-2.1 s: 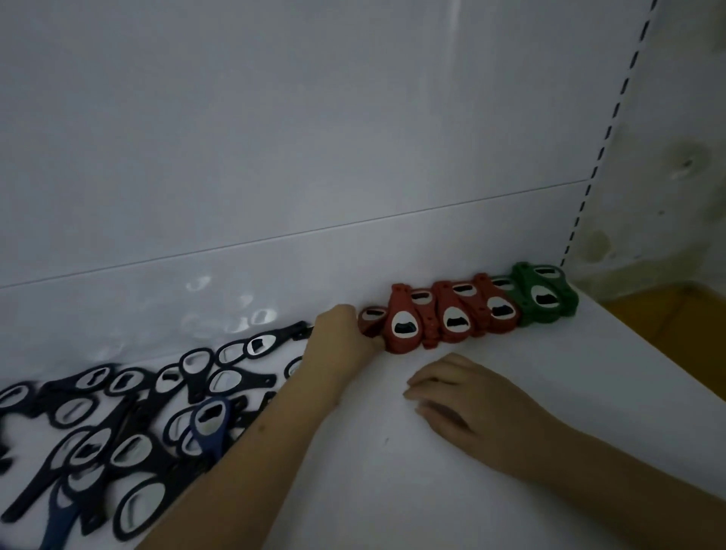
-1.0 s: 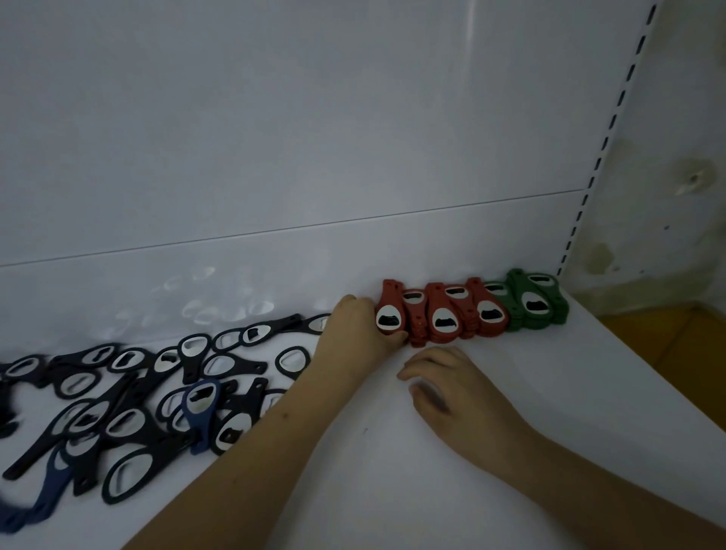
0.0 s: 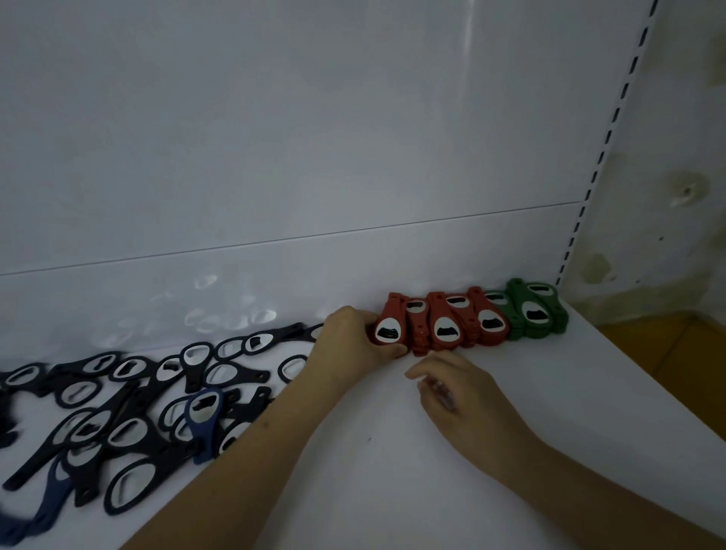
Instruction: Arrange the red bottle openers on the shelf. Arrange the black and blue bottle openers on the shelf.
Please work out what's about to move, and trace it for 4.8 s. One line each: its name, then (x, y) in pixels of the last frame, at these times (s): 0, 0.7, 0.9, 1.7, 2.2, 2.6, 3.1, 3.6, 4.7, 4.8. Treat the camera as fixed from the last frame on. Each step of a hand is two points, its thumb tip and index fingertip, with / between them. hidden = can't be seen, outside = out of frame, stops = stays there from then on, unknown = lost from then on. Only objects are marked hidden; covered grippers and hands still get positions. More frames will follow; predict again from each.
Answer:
small stack of red bottle openers: (390, 322) (366, 325) (370, 321) (363, 323) (369, 327) stops
black bottle opener: (310, 389) (310, 389) (310, 389) (310, 389) (310, 389) (310, 389) (274, 370) (245, 359) (134, 384) (128, 382)
left hand: (407, 345)/(395, 332) (356, 316)/(359, 337) (346, 300)/(352, 328) (380, 318)/(348, 307) (361, 311)/(362, 325) (253, 405)/(252, 370) (205, 407)/(206, 362) (204, 416)/(208, 380) (116, 344)/(156, 333) (105, 343)/(146, 331)
right hand: (420, 387)/(405, 379) (385, 324)/(377, 313) (373, 343)/(374, 346) (396, 358)/(424, 382) (389, 373)/(403, 377) (337, 405)/(333, 375) (292, 382)/(303, 384) (263, 364)/(271, 367) (206, 398)/(218, 394) (231, 370)/(240, 378)

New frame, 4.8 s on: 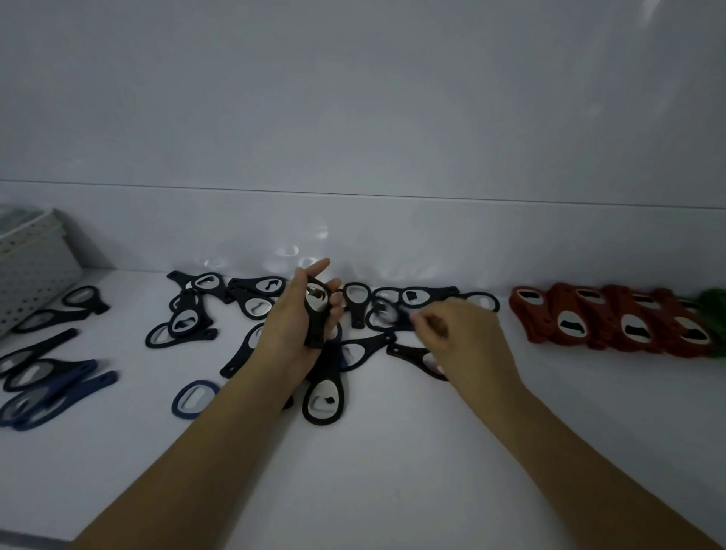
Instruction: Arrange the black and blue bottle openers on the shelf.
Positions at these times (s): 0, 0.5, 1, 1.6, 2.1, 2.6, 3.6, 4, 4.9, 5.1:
black bottle opener: (316, 308) (336, 312) (323, 309) (331, 324) (323, 317) (313, 299) (310, 303) (319, 305) (295, 304) (308, 311)
black bottle opener: (391, 312) (356, 308) (340, 306) hidden hidden hidden hidden hidden hidden hidden
black bottle opener: (422, 359) (422, 359) (420, 362) (357, 311) (330, 314) hidden hidden hidden hidden hidden
black bottle opener: hidden (383, 321) (383, 321) (383, 321) (383, 321) (393, 324) (315, 305) hidden hidden hidden
black bottle opener: (361, 350) (361, 350) (361, 350) (361, 350) (361, 350) (361, 350) (362, 349) (378, 275) (301, 305) hidden
large black bottle opener: (324, 394) (324, 394) (324, 394) (324, 394) (324, 394) (324, 394) (324, 394) (324, 394) (360, 377) (380, 288)
left hand: (301, 269)/(330, 265) (365, 306)/(362, 281) (355, 296)/(356, 272) (364, 309)/(364, 283) (304, 259)/(334, 265) (315, 265)/(318, 258) (315, 272)/(313, 253) (330, 281)/(325, 255) (301, 271)/(305, 260) (308, 274)/(321, 268)
right hand: (414, 319)/(419, 329) (388, 318)/(385, 327) (409, 368)/(407, 358) (387, 319)/(372, 303) (377, 329)/(365, 304) (411, 339)/(421, 335) (369, 356)/(382, 340) (388, 286)/(402, 295) (364, 329)/(379, 334) (397, 283)/(407, 292)

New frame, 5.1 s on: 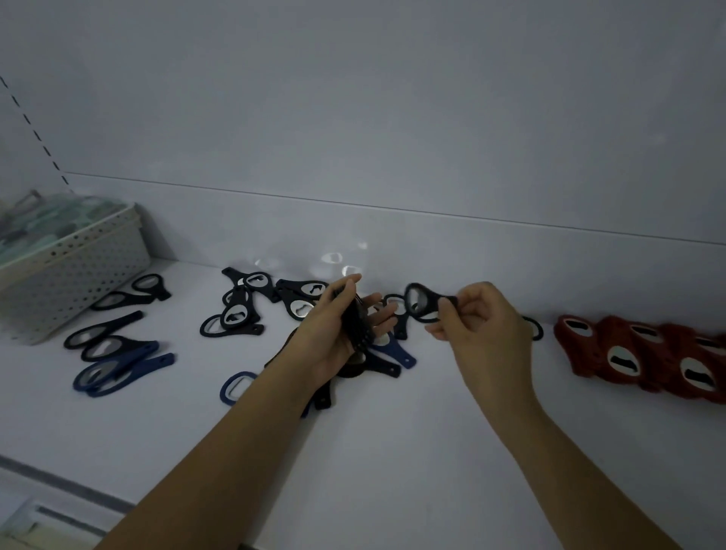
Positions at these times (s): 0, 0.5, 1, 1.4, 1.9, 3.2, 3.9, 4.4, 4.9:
black bottle opener: (352, 318) (364, 317) (387, 323) (454, 326) (549, 381) (507, 347) (557, 339) stops
large black bottle opener: (427, 303) (376, 316) hidden hidden hidden hidden hidden hidden hidden
black bottle opener: (466, 314) (466, 314) (466, 314) (466, 314) (466, 314) hidden hidden hidden (411, 294)
black bottle opener: (530, 328) (530, 328) (530, 328) (530, 328) (530, 328) (530, 328) (530, 328) (530, 328) (451, 333)
left hand: (355, 282)/(367, 277) (377, 293)/(377, 274) (391, 292)/(390, 283) (455, 302)/(462, 289) (546, 401)/(572, 368) (507, 363)/(492, 336) (549, 359)/(553, 364) (444, 335)/(439, 303) (414, 292)/(421, 304)
right hand: (443, 300)/(452, 310) (394, 335)/(398, 340) (381, 348)/(417, 347) (452, 353)/(490, 351) (562, 406)/(601, 408) (610, 444)/(621, 401) (617, 449)/(618, 425) (528, 405)/(523, 367) (457, 337)/(465, 340)

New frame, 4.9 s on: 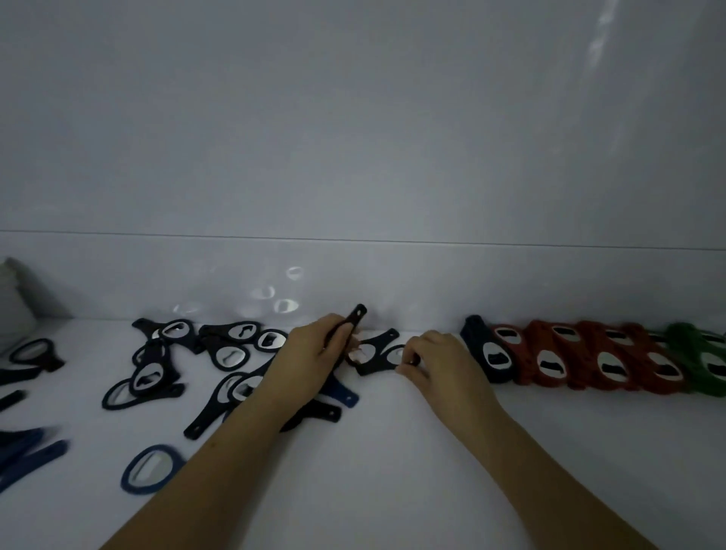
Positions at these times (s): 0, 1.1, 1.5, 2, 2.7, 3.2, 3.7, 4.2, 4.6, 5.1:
black bottle opener: (344, 325) (286, 308) (315, 326) (270, 308) (286, 318) (277, 305) (283, 313) (249, 306) (280, 317) (316, 322)
black bottle opener: (391, 358) (299, 321) hidden hidden hidden hidden hidden hidden hidden hidden
black bottle opener: (373, 346) (368, 347) (321, 324) (280, 316) hidden hidden hidden hidden hidden hidden
black bottle opener: hidden (323, 360) (323, 357) (323, 353) (297, 329) hidden hidden hidden hidden hidden
black bottle opener: (315, 412) (315, 412) (315, 412) (315, 412) (315, 412) (315, 412) (315, 412) (294, 346) (310, 296) (324, 319)
left hand: (347, 324)/(356, 335) (297, 295)/(304, 306) (317, 295)/(352, 317) (276, 286)/(289, 299) (293, 290)/(307, 302) (295, 298)/(301, 301) (307, 326)/(311, 310) (268, 293)/(272, 297) (291, 292)/(313, 306) (345, 347)/(348, 335)
right hand: (396, 362)/(405, 365) (349, 366)/(365, 364) (330, 326)/(328, 319) (313, 351)/(331, 341) (323, 314)/(328, 317) (321, 367)/(327, 371) (335, 317)/(337, 292) (318, 353)/(310, 350) (345, 308)/(341, 300) (318, 320)/(332, 275)

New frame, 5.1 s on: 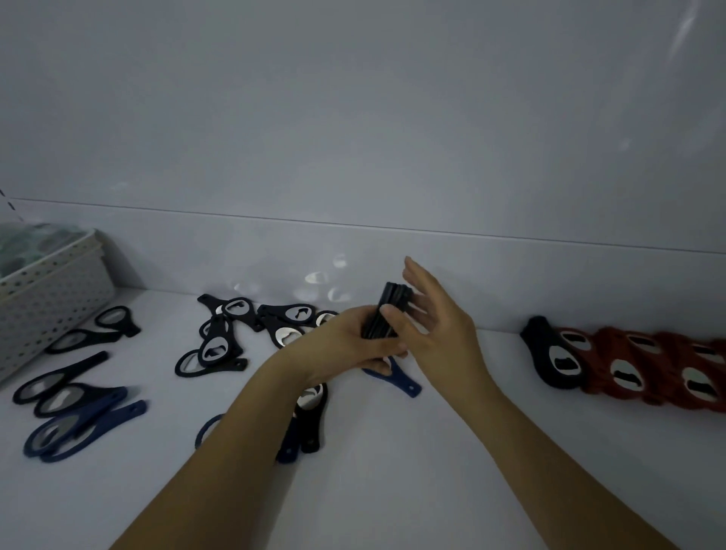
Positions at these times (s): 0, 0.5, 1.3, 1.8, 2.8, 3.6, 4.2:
black bottle opener: (386, 311) (311, 301) (329, 319) (452, 351) (503, 345) (521, 349) (530, 347)
black bottle opener: (365, 334) (361, 331) (339, 317) hidden hidden hidden hidden
left hand: (411, 339)/(411, 326) (332, 306)/(332, 309) (345, 314)/(360, 315) (457, 383)/(452, 362) (482, 347)/(511, 315) (539, 344)/(539, 347) (358, 341)/(358, 332)
right hand: (387, 309)/(400, 265) (358, 353)/(359, 312) (360, 307)/(354, 331) (507, 422)/(490, 401) (522, 418)/(513, 417) (531, 414)/(520, 413) (467, 409)/(462, 378)

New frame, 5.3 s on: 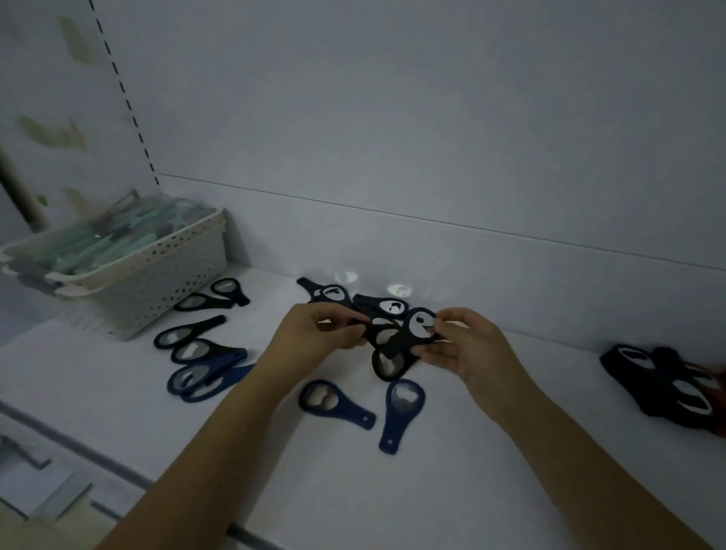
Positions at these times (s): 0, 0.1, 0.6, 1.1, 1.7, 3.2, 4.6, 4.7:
black bottle opener: (413, 329) (412, 322) (386, 327) (334, 315) (312, 300) (328, 325) (308, 315) (312, 315)
black bottle opener: (392, 362) (392, 362) (392, 362) (405, 348) (313, 298) hidden hidden hidden
black bottle opener: (383, 306) (383, 306) (383, 306) (383, 306) (383, 306) (383, 306) (363, 307) (355, 300)
left hand: (362, 329)/(368, 320) (357, 320)/(365, 312) (385, 332)/(389, 339) (345, 314)/(347, 293) (306, 284)/(321, 279) (329, 291)/(339, 290) (294, 283)/(298, 276) (293, 274)/(300, 275)
right hand: (432, 322)/(433, 320) (431, 318)/(433, 317) (403, 319)/(399, 314) (414, 361)/(428, 354) (374, 293)/(383, 316) (420, 315)/(432, 332) (356, 294)/(369, 310) (338, 284)/(350, 299)

